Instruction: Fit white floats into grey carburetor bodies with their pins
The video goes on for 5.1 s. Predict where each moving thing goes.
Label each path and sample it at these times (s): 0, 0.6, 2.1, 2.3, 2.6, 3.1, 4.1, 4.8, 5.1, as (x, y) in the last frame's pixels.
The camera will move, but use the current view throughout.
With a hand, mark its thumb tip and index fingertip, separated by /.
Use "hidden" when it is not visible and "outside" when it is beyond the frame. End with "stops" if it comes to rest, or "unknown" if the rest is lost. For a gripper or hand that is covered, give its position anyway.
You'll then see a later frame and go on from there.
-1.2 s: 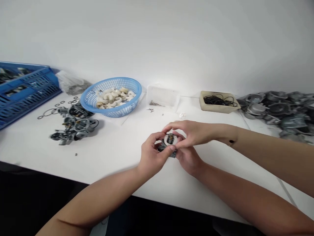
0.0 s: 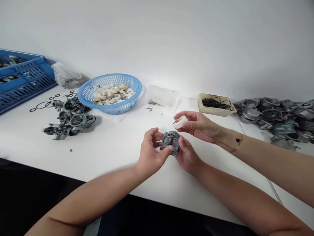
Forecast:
white float: (181, 122) (181, 122) (170, 144) (170, 144) (170, 144) (170, 145) (173, 147) stops
left hand: (172, 147)/(159, 130) (170, 147)/(160, 131) (172, 151)/(169, 140) (172, 150)/(170, 140) (172, 150)/(171, 140) (172, 149)/(171, 143) (177, 152)/(174, 142) (146, 114)/(141, 108) (134, 84)/(136, 88)
right hand: (180, 127)/(177, 121) (182, 141)/(182, 145) (185, 133)/(180, 121) (183, 136)/(171, 134) (177, 143)/(174, 133) (175, 144)/(172, 133) (176, 142)/(175, 133) stops

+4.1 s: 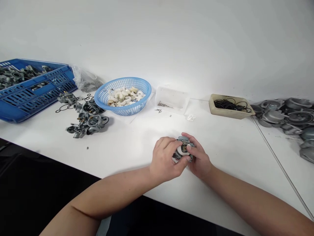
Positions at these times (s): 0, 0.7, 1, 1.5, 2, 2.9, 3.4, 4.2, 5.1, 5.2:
thin metal float pin: hidden hidden hidden hidden hidden hidden (172, 132) (182, 143) stops
left hand: (187, 155)/(184, 145) (156, 116)/(151, 110) (145, 86)/(146, 91) (161, 111)/(159, 108) (160, 116)/(158, 112) (164, 117)/(162, 114) (170, 132)/(173, 132) (180, 145)/(182, 146) stops

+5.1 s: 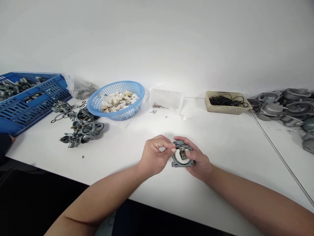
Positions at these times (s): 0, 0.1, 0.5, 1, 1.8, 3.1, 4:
left hand: (176, 148)/(176, 150) (176, 148)/(176, 150) (174, 150)/(176, 153) (171, 148)/(177, 152) (168, 150)/(169, 151) (169, 152)/(173, 154) (167, 152)/(178, 153)
right hand: (185, 151)/(177, 139) (185, 151)/(177, 139) (183, 152)/(177, 139) (180, 151)/(177, 139) (180, 152)/(176, 139) (186, 140)/(177, 139) (184, 140)/(177, 140)

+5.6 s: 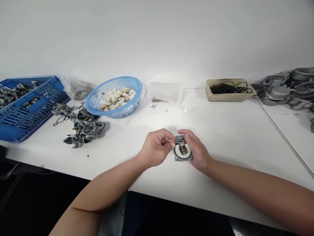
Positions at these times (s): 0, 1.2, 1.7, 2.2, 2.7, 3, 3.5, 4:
right hand: (186, 132)/(178, 133) (187, 132)/(179, 133) (212, 140)/(207, 133) (221, 128)/(212, 125) (195, 143)/(188, 142) (188, 140)/(185, 147) (186, 139)/(184, 147) (186, 141)/(183, 145)

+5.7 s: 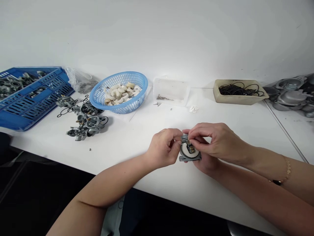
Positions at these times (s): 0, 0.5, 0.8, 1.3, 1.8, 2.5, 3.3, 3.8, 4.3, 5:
left hand: (178, 142)/(181, 138) (178, 143)/(183, 140) (176, 143)/(181, 137) (177, 143)/(181, 135) (179, 142)/(182, 136) (182, 144)/(183, 140) (182, 146)/(181, 144) (183, 148)/(185, 148) (183, 148)/(184, 147) (182, 147)/(182, 147)
right hand: (193, 139)/(192, 145) (195, 144)/(187, 141) (191, 141)/(188, 145) (191, 139)/(188, 145) (195, 150)/(184, 141) (202, 131)/(186, 131) (189, 147)/(183, 131) (195, 135)/(182, 131) (194, 131)/(179, 133) (194, 130)/(179, 133)

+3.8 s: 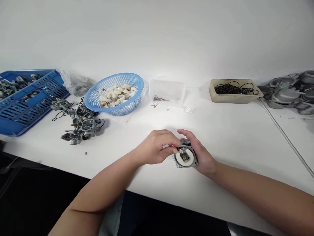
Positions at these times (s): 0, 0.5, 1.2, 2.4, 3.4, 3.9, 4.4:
grey carburetor body: (185, 155) (184, 155) (184, 154) (186, 150) (190, 144) (295, 155) outside
white float: (184, 157) (184, 156) (184, 155) (186, 150) (191, 141) (303, 149) outside
thin metal float pin: (179, 149) (179, 148) (179, 147) (181, 142) hidden hidden hidden
left hand: (179, 149)/(181, 149) (179, 149)/(180, 149) (178, 149)/(178, 148) (177, 143)/(181, 144) (175, 136)/(175, 133) (177, 136)/(174, 132) (179, 140)/(176, 135)
right hand: (191, 136)/(178, 132) (190, 132)/(175, 134) (189, 131)/(175, 134) (185, 136)/(179, 134) (196, 126)/(186, 131) outside/(290, 137) outside

